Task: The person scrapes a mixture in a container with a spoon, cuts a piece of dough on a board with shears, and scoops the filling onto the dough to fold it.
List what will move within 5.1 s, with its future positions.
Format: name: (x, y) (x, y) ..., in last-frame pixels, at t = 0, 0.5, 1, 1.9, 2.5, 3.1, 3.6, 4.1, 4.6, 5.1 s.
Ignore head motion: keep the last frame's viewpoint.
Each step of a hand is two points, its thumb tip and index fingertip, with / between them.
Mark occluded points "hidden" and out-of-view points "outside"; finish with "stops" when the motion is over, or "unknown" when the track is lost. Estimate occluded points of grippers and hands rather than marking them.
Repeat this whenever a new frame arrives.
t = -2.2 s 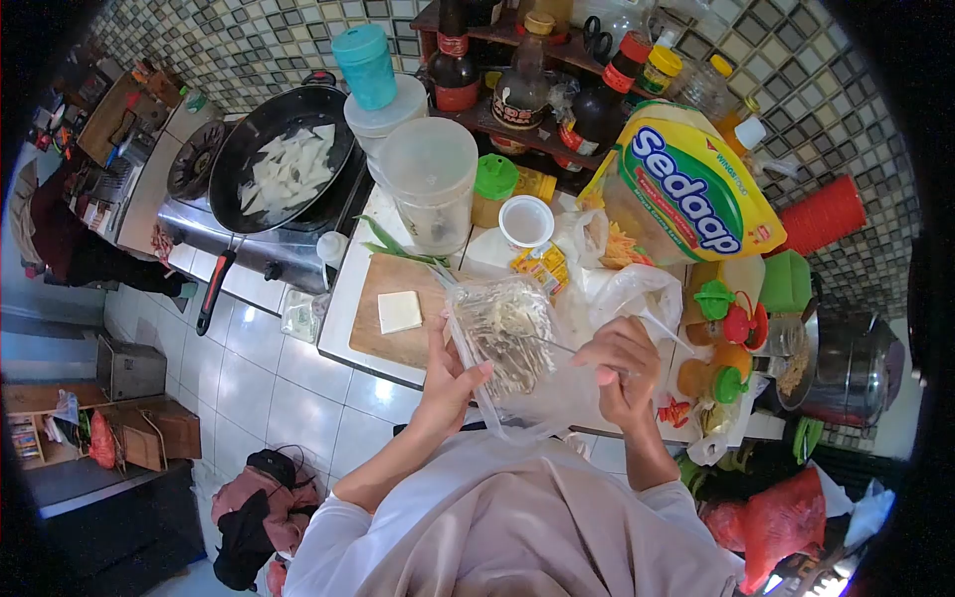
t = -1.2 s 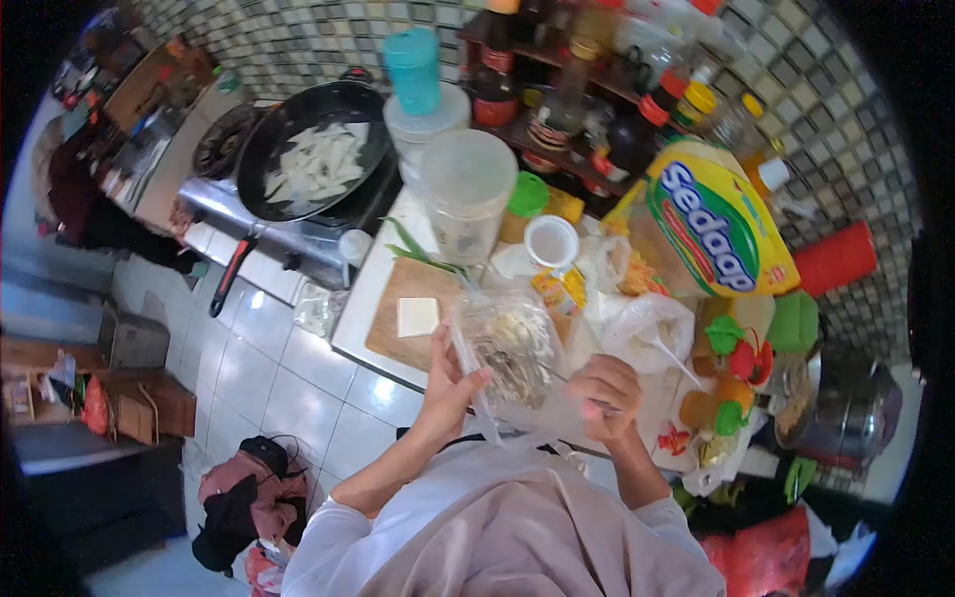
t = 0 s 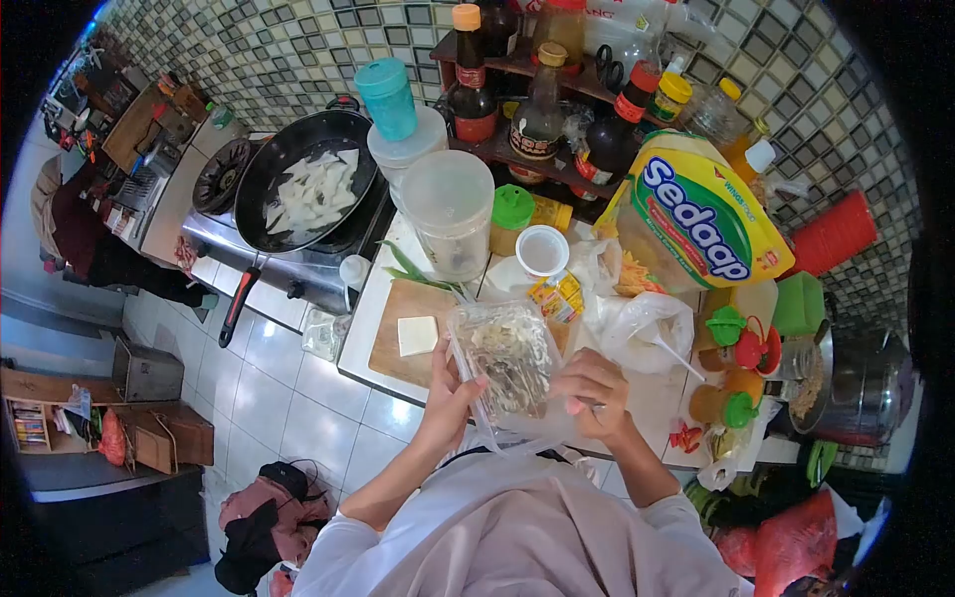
metal fork: (546, 388) (557, 363) (552, 383) (575, 379) (567, 385) (556, 363) (562, 379) (535, 378) (534, 383) (531, 385)
left hand: (486, 381)/(453, 332) (499, 388)/(457, 330) (506, 398)/(462, 332) (490, 389)/(446, 328) (488, 382)/(446, 328) (488, 383)/(447, 330) (487, 382)/(445, 330) (485, 384)/(446, 332) (493, 390)/(449, 332) (492, 389)/(447, 333)
right hand: (562, 394)/(557, 387) (570, 391)/(569, 377) (554, 407)/(556, 390) (574, 396)/(578, 391) (589, 389)/(587, 386) (571, 386)/(571, 383) (562, 406)/(566, 391) (552, 402)/(549, 389) (543, 402)/(542, 387) (552, 375)/(547, 380)

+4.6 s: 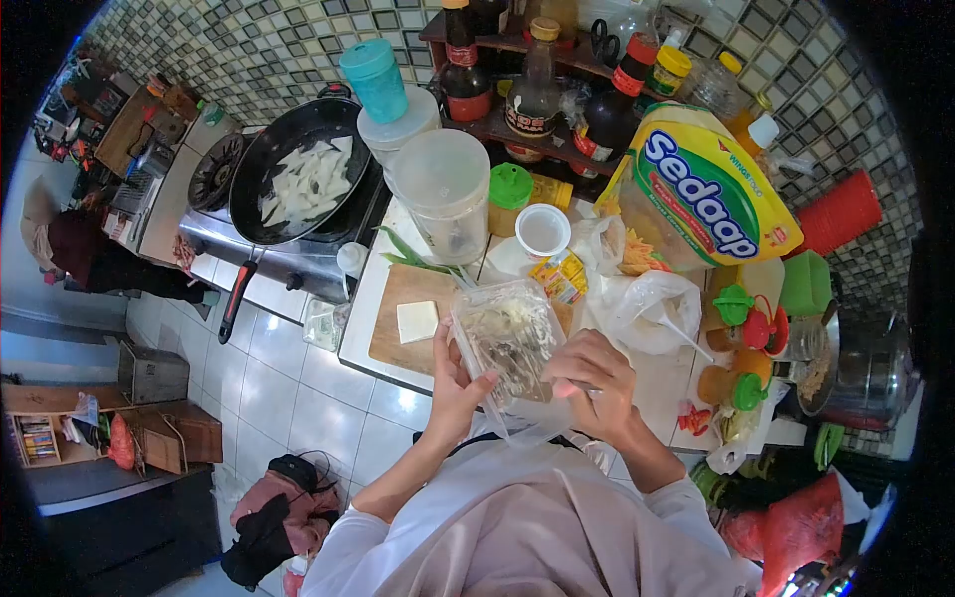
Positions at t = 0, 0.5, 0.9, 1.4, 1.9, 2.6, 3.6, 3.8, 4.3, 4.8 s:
metal fork: (537, 367) (534, 370) (548, 350) (551, 370) (564, 344) (581, 316) (580, 368) (565, 355) (564, 361) (559, 353)
right hand: (547, 387)/(546, 371) (556, 359)/(551, 364) (572, 355)/(567, 354) (568, 375)/(570, 371) (578, 350)/(571, 353) (618, 304)/(600, 322) (585, 388)/(590, 380) (575, 377)/(581, 369) stops

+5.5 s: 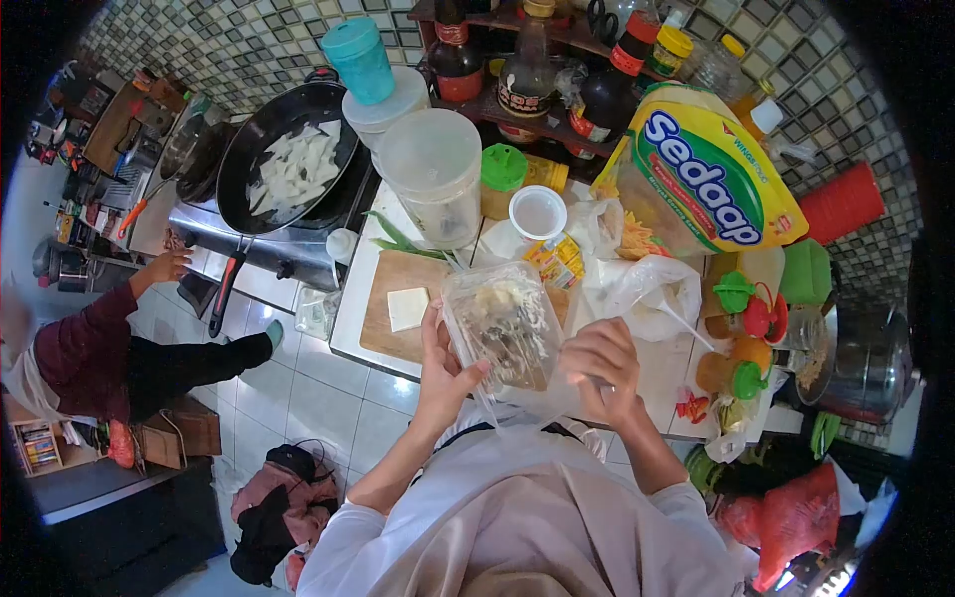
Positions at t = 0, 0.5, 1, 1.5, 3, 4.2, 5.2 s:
clear plastic container with white mixture: (507, 339) (504, 341) (485, 331) (509, 331) (550, 363) (547, 359) (539, 351)
metal fork: (546, 348) (552, 342) (546, 354) (570, 358) (594, 395) (593, 392) (587, 385)
white plastic spoon: (683, 322) (683, 322) (683, 322) (683, 322) (644, 320) (632, 325) (676, 323)
left hand: (491, 362)/(437, 297) (482, 363)/(433, 301) (456, 346)/(429, 302) (475, 341)/(451, 291) (523, 367)/(493, 299) (517, 363)/(491, 297) (511, 360)/(480, 295)
right hand: (565, 374)/(566, 365) (566, 367)/(567, 359) (567, 398)/(562, 378) (694, 350)/(705, 340) (700, 356)/(676, 358) (683, 378)/(669, 379) (694, 329)/(680, 336)

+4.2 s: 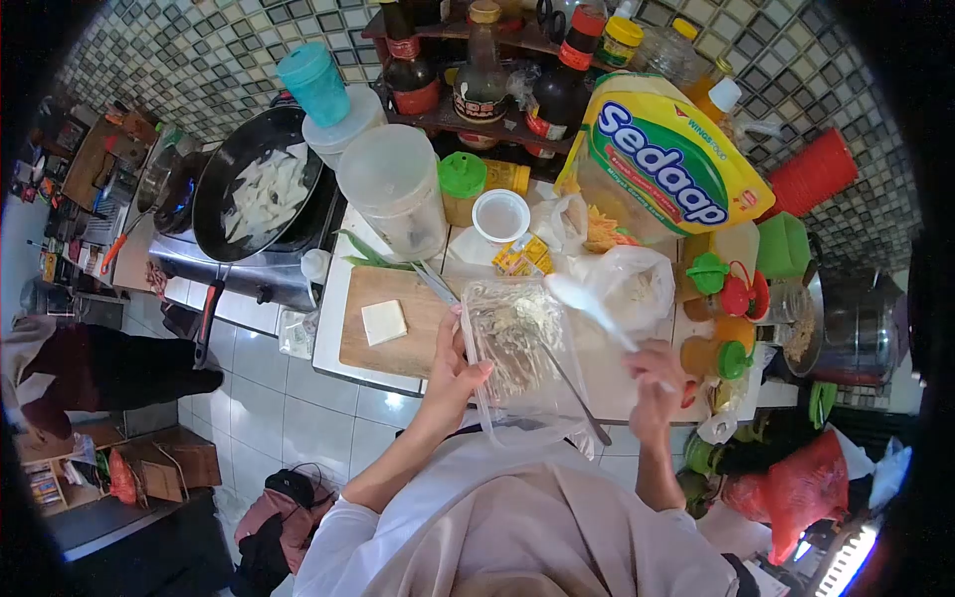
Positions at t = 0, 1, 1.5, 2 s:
white plastic spoon: (601, 316) (651, 310) (673, 309) (595, 323)
right hand: (659, 363)/(645, 366) (670, 314)/(656, 323) (719, 330)/(699, 330) (641, 357)/(621, 356)

